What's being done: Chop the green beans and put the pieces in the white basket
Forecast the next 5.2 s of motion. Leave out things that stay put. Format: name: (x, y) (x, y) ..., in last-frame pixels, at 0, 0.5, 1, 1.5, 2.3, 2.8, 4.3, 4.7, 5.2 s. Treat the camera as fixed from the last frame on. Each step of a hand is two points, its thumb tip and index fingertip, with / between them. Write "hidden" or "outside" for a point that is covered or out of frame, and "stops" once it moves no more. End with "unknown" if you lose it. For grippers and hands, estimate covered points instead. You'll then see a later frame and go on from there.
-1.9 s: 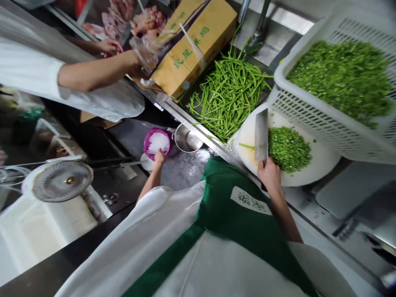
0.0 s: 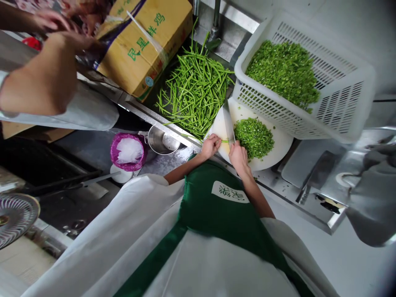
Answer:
steel cleaver: (229, 128) (225, 127) (224, 129) (230, 130) (270, 164) (274, 173) (306, 130) (279, 173) (275, 154)
pile of chopped green beans: (253, 138) (253, 138) (253, 138) (253, 138) (256, 138) (256, 140) (285, 140) (285, 140) (267, 131)
left hand: (221, 142)/(222, 143) (221, 143)/(222, 144) (220, 143)/(219, 144) (215, 135)/(216, 138) (232, 152)/(241, 132) (249, 157)/(247, 135) (335, 84)/(339, 58) (265, 104)/(263, 104) (258, 127)/(259, 117)
right hand: (233, 146)/(234, 145) (231, 146)/(232, 146) (228, 147)/(229, 147) (237, 152)/(238, 153) (274, 184)/(278, 184) (266, 180)/(266, 185) (292, 142)/(290, 148) (272, 193)/(269, 195) (271, 175)/(270, 176)

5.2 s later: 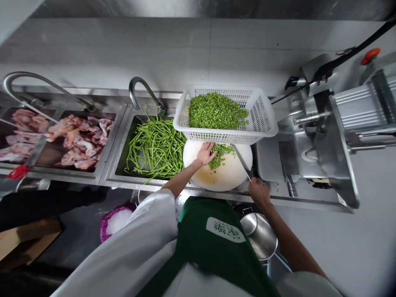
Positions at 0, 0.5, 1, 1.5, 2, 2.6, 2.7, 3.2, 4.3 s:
steel cleaver: (244, 165) (232, 169) (247, 180) (226, 171) (226, 173) (230, 131) (240, 152) (243, 183) (242, 166)
pile of chopped green beans: (219, 154) (217, 159) (218, 162) (221, 163) (224, 162) (217, 115) hidden hidden hidden
left hand: (217, 152)/(215, 143) (212, 152)/(211, 145) (226, 154)/(228, 151) (223, 176)/(221, 159) (230, 175)/(230, 164) (227, 102)/(222, 94) (214, 107)/(214, 102) (216, 159)/(219, 155) unknown
right hand: (252, 185)/(252, 185) (243, 183)/(243, 185) (250, 192)/(253, 199) (223, 182)/(226, 187) (218, 187)/(220, 192) (229, 139)/(233, 147) (241, 166)/(244, 174) (241, 196)/(244, 204) (250, 194)/(252, 196)

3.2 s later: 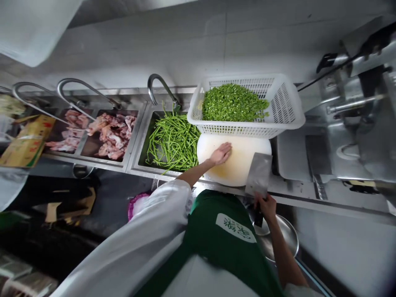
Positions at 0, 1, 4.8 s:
steel cleaver: (259, 179) (259, 165) (223, 158)
clear plastic box with green clips: (34, 26) (34, 26) outside
right hand: (255, 192)/(258, 200) (265, 190)/(268, 193) outside

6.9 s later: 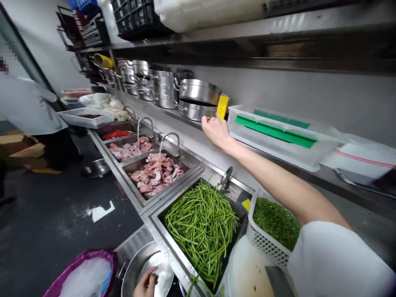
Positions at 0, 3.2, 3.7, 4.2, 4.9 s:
white plastic basket: (275, 227) (301, 240) (274, 245) (153, 209) (187, 173)
left hand: (159, 270)/(159, 268) (259, 226)/(257, 219) outside/(194, 276) (123, 291)/(111, 280) (176, 196)/(172, 195)

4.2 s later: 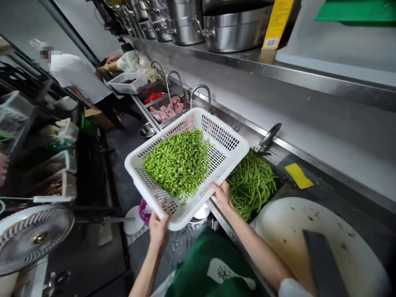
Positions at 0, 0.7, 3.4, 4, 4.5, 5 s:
steel cleaver: (324, 268) (324, 268) (328, 278) stops
white plastic basket: (187, 165) (220, 133) stops
left hand: (172, 215)/(165, 207) (209, 156)/(205, 154) (243, 173)/(242, 163) (259, 212)/(247, 194) unknown

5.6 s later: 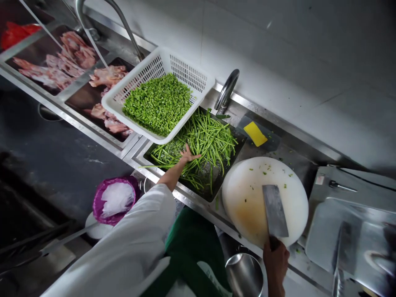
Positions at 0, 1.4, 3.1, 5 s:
bunch of whole green beans: hidden (205, 146) (221, 117) (266, 194)
left hand: (202, 156)/(186, 146) (200, 147)/(197, 144) (214, 153)/(216, 135) (242, 206)/(261, 187)
right hand: (268, 241)/(277, 240) (202, 152)/(203, 150) (220, 137)/(228, 130) (307, 202)/(306, 199)

